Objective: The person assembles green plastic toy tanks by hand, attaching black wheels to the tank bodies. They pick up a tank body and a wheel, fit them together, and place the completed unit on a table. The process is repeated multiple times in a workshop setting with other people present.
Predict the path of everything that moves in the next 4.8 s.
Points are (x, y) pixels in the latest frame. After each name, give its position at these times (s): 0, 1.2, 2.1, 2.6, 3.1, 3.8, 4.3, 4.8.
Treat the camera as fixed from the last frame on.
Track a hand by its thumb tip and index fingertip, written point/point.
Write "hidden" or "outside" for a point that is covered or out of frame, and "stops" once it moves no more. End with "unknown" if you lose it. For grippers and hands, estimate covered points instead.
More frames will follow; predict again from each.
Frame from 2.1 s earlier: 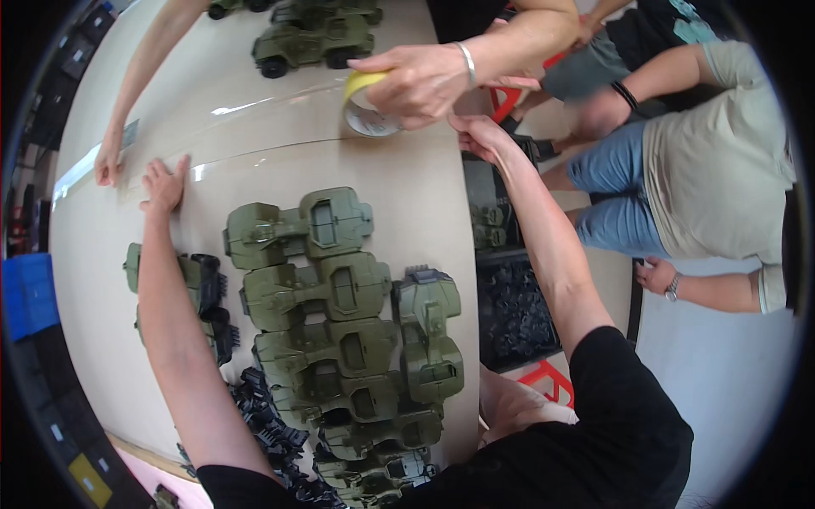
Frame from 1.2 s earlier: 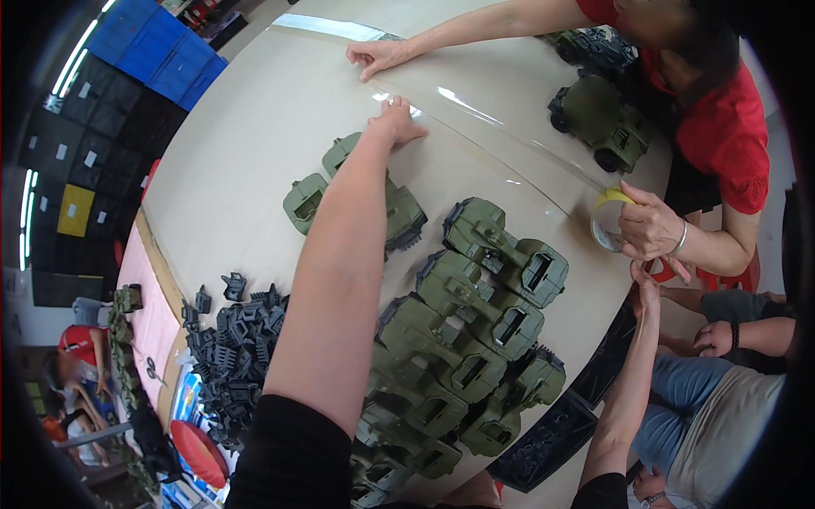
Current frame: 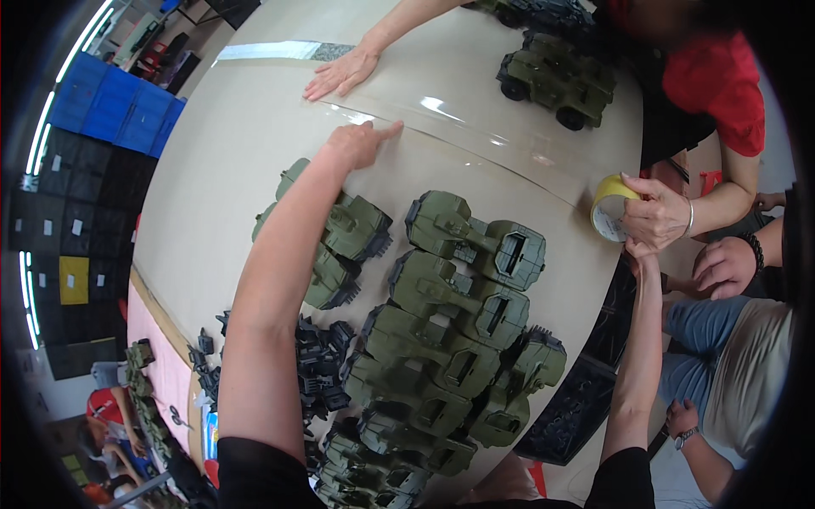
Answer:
left hand: (368, 147)/(397, 123) (374, 158)/(395, 127) (422, 141)/(415, 140) (426, 141)/(420, 145) (443, 156)/(450, 137) (445, 163)/(460, 137) (449, 144)/(446, 124) (427, 144)/(396, 107)
right hand: (626, 229)/(626, 228) (588, 330)/(575, 310) (590, 334)/(576, 324) (587, 336)/(569, 314) (592, 330)/(576, 312) (581, 353)/(580, 349) (481, 174)/(489, 173) (430, 190)/(451, 141)

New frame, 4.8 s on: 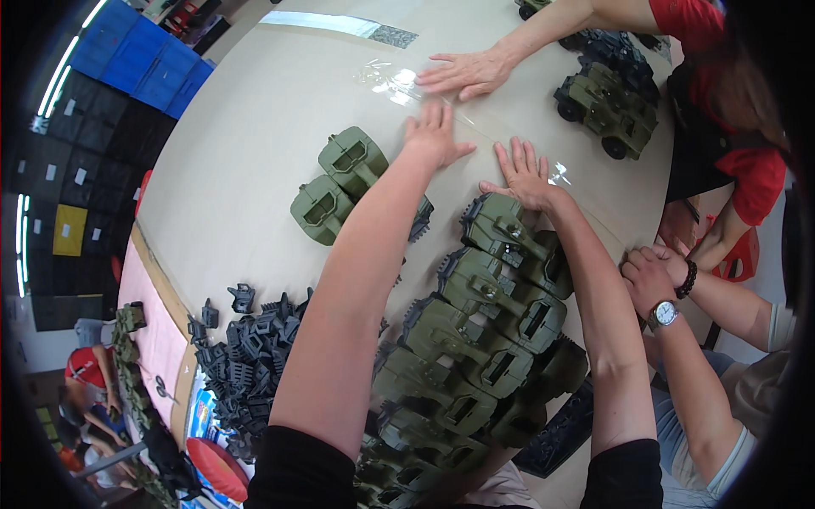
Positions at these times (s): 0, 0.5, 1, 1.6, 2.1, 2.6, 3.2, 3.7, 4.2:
left hand: (478, 144)/(450, 102) (439, 139)/(426, 112) (453, 244)/(454, 190) outside outside outside outside outside outside
right hand: (476, 190)/(498, 145) (475, 170)/(484, 143) (491, 208)/(491, 176) outside/(398, 498) outside outside/(309, 508) outside/(313, 506) outside/(323, 501) outside/(300, 507)

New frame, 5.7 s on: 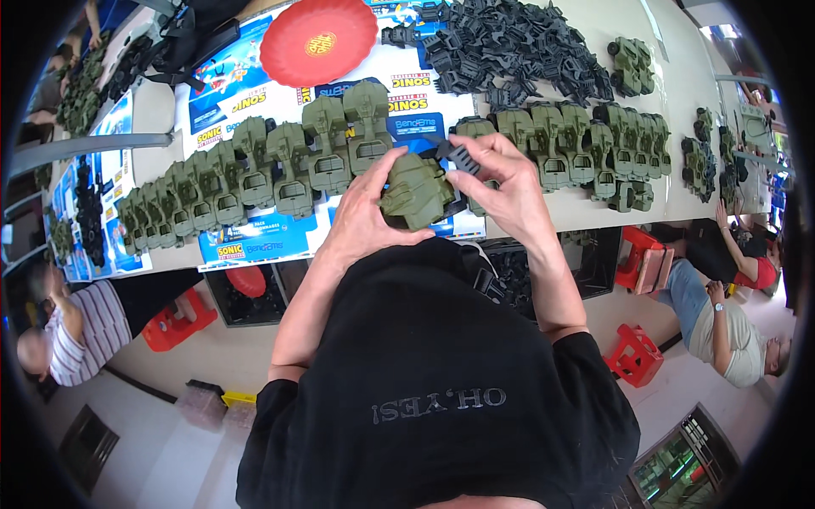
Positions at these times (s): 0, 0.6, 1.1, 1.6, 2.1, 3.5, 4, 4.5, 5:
green toy vehicle body: (418, 193) (418, 209) (409, 229) (408, 239) (424, 252) (370, 230) (358, 258) (451, 172) (691, 196)
black plastic bumper: (456, 157) (460, 178) (463, 176) (457, 185) (476, 225) (406, 176) (415, 225) hidden hidden
left hand: (425, 234)/(404, 149) (426, 250)/(414, 157) (447, 256)/(399, 170) (448, 261)/(398, 178) (451, 286)/(419, 190) (341, 171)/(404, 191) (357, 186)/(400, 223) (451, 154)/(436, 137) (567, 200)/(562, 171)
right hand: (457, 174)/(457, 140) (470, 199)/(459, 151) (478, 196)/(458, 163) (468, 210)/(454, 177) (468, 160)/(442, 191) (430, 113)/(387, 160) (381, 144)/(365, 189) (435, 237)/(485, 180) (676, 197)/(688, 194)

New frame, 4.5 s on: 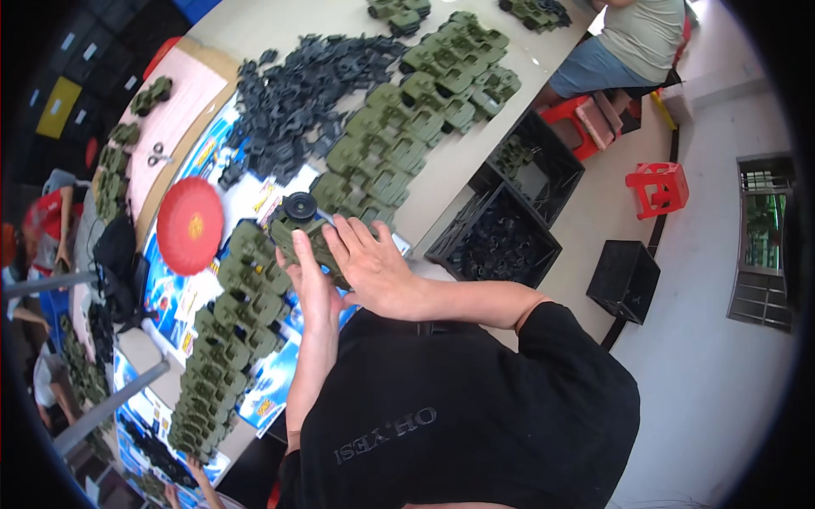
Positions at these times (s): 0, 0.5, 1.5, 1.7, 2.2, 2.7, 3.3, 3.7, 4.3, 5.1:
green toy vehicle body: (315, 242) (533, 34) (502, 19) (502, 19) (502, 19) hidden hidden hidden hidden hidden
green toy vehicle with black bumper: (494, 92) (494, 92) (493, 91) (526, 85) (521, 6) hidden hidden hidden hidden hidden
green toy vehicle body: (257, 257) (257, 257) (257, 257) (257, 257) (257, 257) (257, 257) (254, 252) (271, 243) (273, 266) (303, 299)
black plastic bumper: hidden hidden hidden hidden hidden hidden hidden (260, 149) (282, 165) (305, 264)
left hand: (293, 235)/(289, 228) (420, 165)/(401, 148) (396, 172)/(392, 172) (392, 178)/(387, 176) (388, 206)/(381, 204) (390, 205)/(381, 203) (269, 230)/(233, 241) (289, 219)/(241, 227) (300, 272)/(243, 242) (336, 318)/(275, 267)
right hand: (347, 292)/(331, 227) (524, 50)/(533, 36) (490, 88)/(520, 86) (522, 85)/(540, 69) (519, 17)/outside (493, 28)/(490, 21) (296, 203)/(291, 198) (263, 151)/(258, 135) (268, 152)/(263, 160) (334, 273)/(280, 246)

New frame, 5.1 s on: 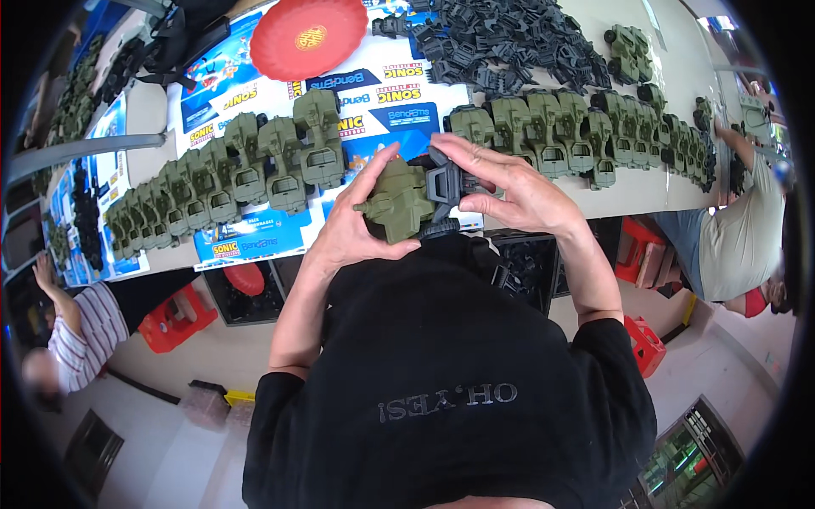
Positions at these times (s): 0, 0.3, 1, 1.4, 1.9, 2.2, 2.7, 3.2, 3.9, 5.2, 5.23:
green toy vehicle body: (397, 204) (398, 204) (407, 223) (406, 226) (408, 229) (413, 238) (424, 277) (413, 268) (415, 276) (387, 229) (388, 229)
black plastic bumper: (446, 182) (440, 189) (450, 166) (455, 169) (453, 170) (465, 193) (479, 267) (460, 256) (458, 272) (418, 168) (423, 169)
left hand: (413, 247)/(395, 150) (411, 251)/(391, 151) (448, 237)/(412, 171) (448, 237)/(412, 174) (452, 238)/(415, 179) (452, 257)/(422, 187) (441, 320)/(437, 228) (431, 298)/(429, 233) (432, 310)/(435, 241) (345, 186)/(415, 209) (347, 186)/(416, 210)
right hand: (463, 215)/(438, 144) (454, 212)/(432, 160) (467, 176)/(445, 151) (471, 174)/(448, 155) (467, 185)/(448, 159) (484, 152)/(462, 183) (462, 199)/(424, 225) (439, 188)/(406, 222) (437, 213)/(411, 231) (451, 107)/(396, 152) (450, 102)/(395, 150)

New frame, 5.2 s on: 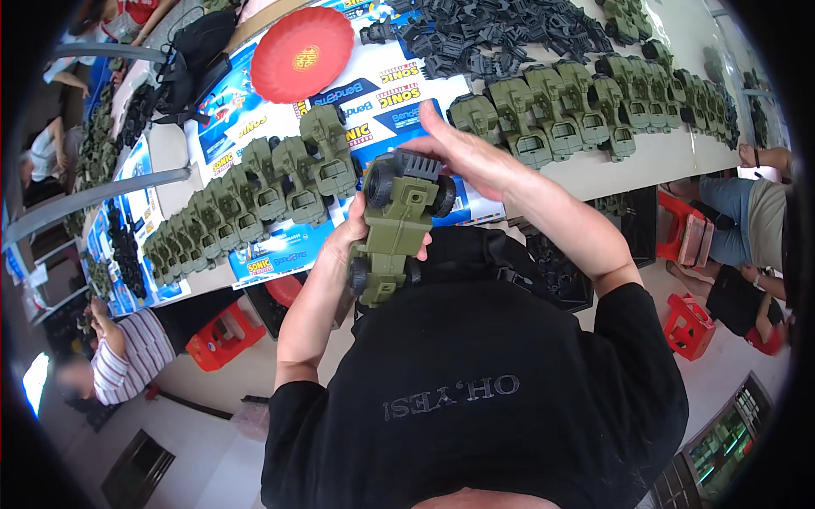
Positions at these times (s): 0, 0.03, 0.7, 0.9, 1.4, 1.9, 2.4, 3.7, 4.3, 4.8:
green toy vehicle body: (396, 229) (398, 229) (395, 284) (398, 270) (400, 228) (435, 194) (463, 164) (675, 152) (685, 151) (685, 151)
black plastic bumper: (418, 165) (422, 166) (462, 252) (443, 220) (413, 184) (459, 206) (475, 159) hidden hidden hidden
left hand: (346, 193)/(425, 206) (348, 192)/(425, 207) (392, 238)/(414, 248) (369, 213)/(418, 226) (358, 232)/(422, 181) (432, 217)/(416, 170) (450, 194)/(420, 149) (478, 158)/(470, 149) (399, 166)/(383, 145) (374, 169)/(369, 156)
right hand: (426, 99)/(393, 153) (425, 94)/(391, 151) (410, 182)/(395, 226) (406, 145)/(388, 191) (429, 97)/(391, 119) (478, 192)/(448, 157) (500, 174)/(474, 125) (676, 157)/(679, 143) (490, 76)/(483, 61) (420, 93)/(413, 79)

